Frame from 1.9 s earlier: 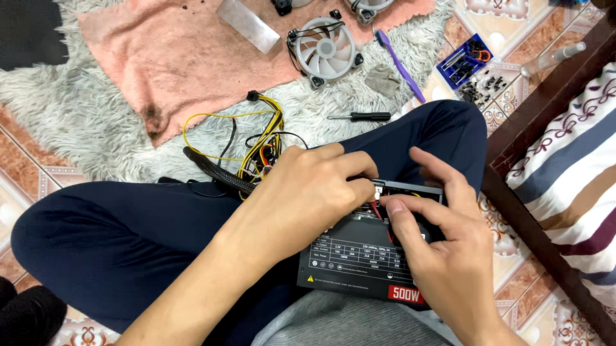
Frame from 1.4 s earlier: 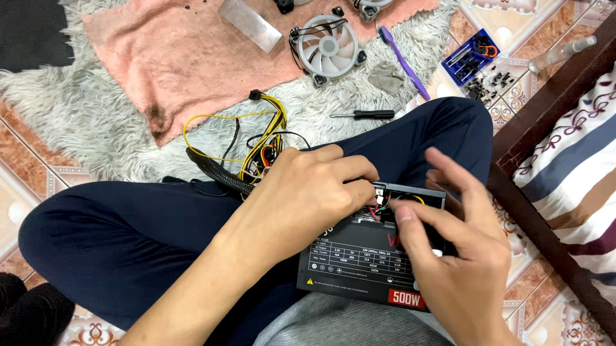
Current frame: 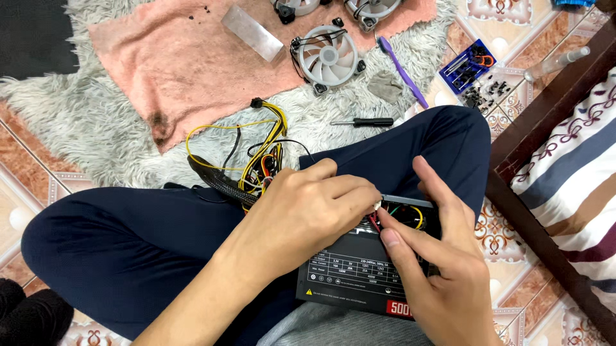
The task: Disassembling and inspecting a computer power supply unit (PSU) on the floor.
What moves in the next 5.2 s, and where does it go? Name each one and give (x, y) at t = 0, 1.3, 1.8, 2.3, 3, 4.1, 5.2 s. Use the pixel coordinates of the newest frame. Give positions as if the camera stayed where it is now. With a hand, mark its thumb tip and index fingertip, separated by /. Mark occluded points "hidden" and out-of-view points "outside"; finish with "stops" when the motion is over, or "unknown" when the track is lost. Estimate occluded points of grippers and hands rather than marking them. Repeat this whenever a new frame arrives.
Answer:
black Aigo power supply unit with cables: (372, 256) (372, 259) (371, 256) (373, 259) (371, 256) (364, 200) (365, 217)
left hand: (369, 200)/(359, 206) (373, 209)/(364, 201) (370, 210)/(375, 196) (367, 210)/(349, 206) (368, 207)/(354, 202) (343, 244)/(298, 182) (327, 220)/(343, 191)
right hand: (389, 232)/(377, 211) (386, 219)/(382, 200) (383, 215)/(383, 197) (383, 217)/(383, 198) (383, 215)/(378, 195) (386, 261)/(432, 150) (423, 191)/(416, 167)

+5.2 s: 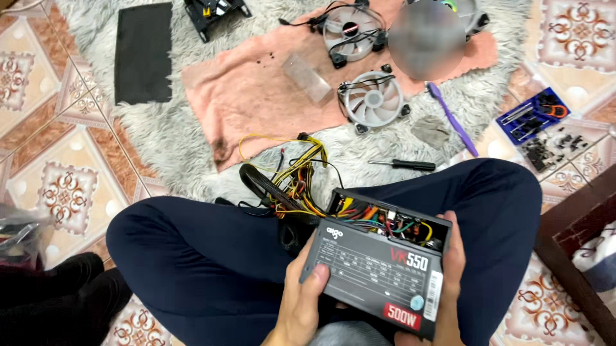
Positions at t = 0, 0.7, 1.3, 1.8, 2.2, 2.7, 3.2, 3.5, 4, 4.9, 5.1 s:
black Aigo power supply unit with cables: (378, 261) (376, 270) (380, 277) (373, 278) (371, 275) (375, 274) (376, 275) (378, 269) (373, 266) (383, 262) (384, 252)
left hand: (322, 262)/(351, 235) (319, 213)/(334, 233) (314, 226)/(335, 220) (310, 227)/(338, 214) (325, 231)/(346, 240) (326, 232)/(349, 235) (330, 221)/(344, 214) (338, 213)/(341, 209) (327, 218)/(338, 201) (348, 298)/(337, 197) (347, 297)/(332, 188)
right hand: (452, 245)/(452, 217) (427, 294)/(445, 234) (435, 268)/(439, 241) (463, 248)/(440, 237) (451, 248)/(441, 231) (448, 262)/(460, 245) (383, 308)/(437, 265) (386, 295)/(423, 255) (379, 292)/(419, 245) (405, 287)/(421, 255) (406, 272)/(427, 244)

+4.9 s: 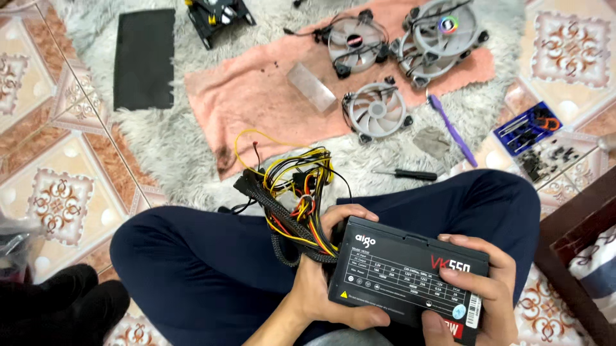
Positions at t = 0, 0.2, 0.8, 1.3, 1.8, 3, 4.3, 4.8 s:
black Aigo power supply unit with cables: (408, 279) (412, 270) (408, 294) (344, 186) (335, 191) (331, 157) (327, 282) (330, 293)
left hand: (381, 317)/(361, 214) (384, 318)/(359, 206) (353, 249)/(354, 229) (225, 165)/(282, 128) (237, 214)/(344, 141) (247, 180)/(286, 140) (282, 252)/(296, 238) (284, 270)/(294, 247)
right hand: (427, 303)/(442, 271) (430, 288)/(450, 261) outside/(445, 304) outside/(545, 142) (296, 299)/(433, 166) (360, 233)/(366, 179) (330, 328)/(343, 237) (332, 339)/(353, 265)

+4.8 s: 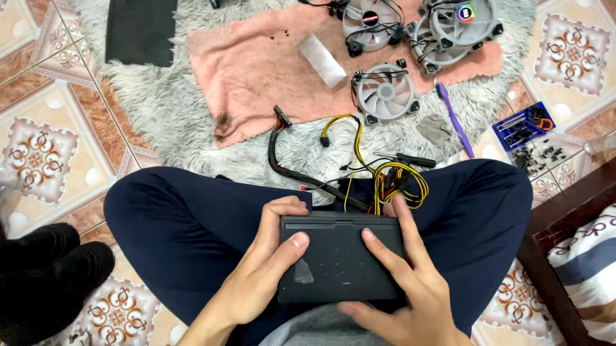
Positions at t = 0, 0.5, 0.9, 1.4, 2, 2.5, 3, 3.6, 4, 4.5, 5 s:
black Aigo power supply unit with cables: (343, 259) (342, 259) (345, 254) (341, 257) (347, 261) (346, 266) (340, 261) (341, 241) (340, 194) (323, 183) (309, 183)
left hand: (299, 235)/(306, 214) (298, 234)/(303, 219) (314, 253)/(311, 209) (327, 309)/(308, 217) (327, 313)/(331, 218) (334, 314)/(336, 228) (363, 322)/(306, 209) (296, 295)/(295, 157) (308, 192)/(300, 148) (267, 176)/(274, 144) (255, 171)/(277, 155)
right hand: (340, 303)/(367, 234) (344, 307)/(369, 230) (347, 303)/(372, 224) (345, 307)/(369, 226) (346, 308)/(366, 212) (349, 300)/(360, 225) (335, 302)/(360, 211) (348, 267)/(369, 182) (352, 145)/(352, 113) (398, 119)/(369, 122) (394, 145)/(373, 129)

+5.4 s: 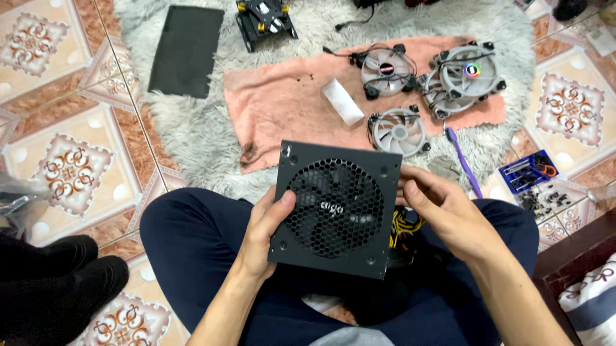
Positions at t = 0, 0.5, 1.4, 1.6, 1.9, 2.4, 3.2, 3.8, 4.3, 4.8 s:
black Aigo power supply unit with cables: (335, 210) (340, 207) (320, 203) (317, 202) (329, 215) (345, 223) (310, 263) (313, 274) (318, 269) (324, 269)
left hand: (290, 192)/(307, 183) (293, 191)/(304, 187) (265, 184)/(291, 174) (262, 184)/(289, 177) (279, 198)/(303, 193) (299, 224)/(296, 184) (279, 199)/(272, 216) (301, 183)/(315, 214) (298, 180)/(312, 208) (310, 216)/(325, 202)
right hand: (412, 186)/(394, 172) (398, 192)/(379, 172) (408, 218)/(385, 173) (404, 223)/(382, 176) (409, 213)/(390, 170) (394, 217)/(377, 175) (318, 272)/(318, 212) (320, 255)/(317, 217) (344, 227)/(334, 215) (364, 221)/(345, 212)

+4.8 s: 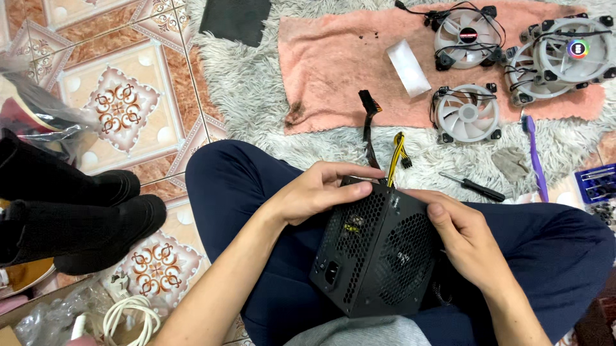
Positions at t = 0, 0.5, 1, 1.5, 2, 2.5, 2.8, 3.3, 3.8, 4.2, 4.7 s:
black Aigo power supply unit with cables: (373, 248) (375, 252) (377, 238) (382, 237) (409, 257) (414, 273) (413, 271) (410, 278) (395, 283) (392, 291) (423, 281)
left hand: (369, 190)/(385, 177) (371, 198)/(384, 185) (371, 172)/(374, 156) (372, 207)/(373, 159) (437, 272)/(424, 175) (446, 271)/(429, 208) (442, 268)/(430, 202) (406, 291)/(404, 184) (384, 320)/(397, 235) (367, 293)/(393, 261) (375, 323)/(393, 257)
right hand: (429, 206)/(403, 192) (432, 208)/(404, 194) (439, 194)/(419, 185) (466, 204)/(446, 192) (464, 221)/(445, 206) (479, 241)/(443, 213) (473, 248)/(440, 213) (419, 295)/(431, 224) (402, 323)/(400, 232) (407, 305)/(403, 255) (454, 215)/(451, 220)

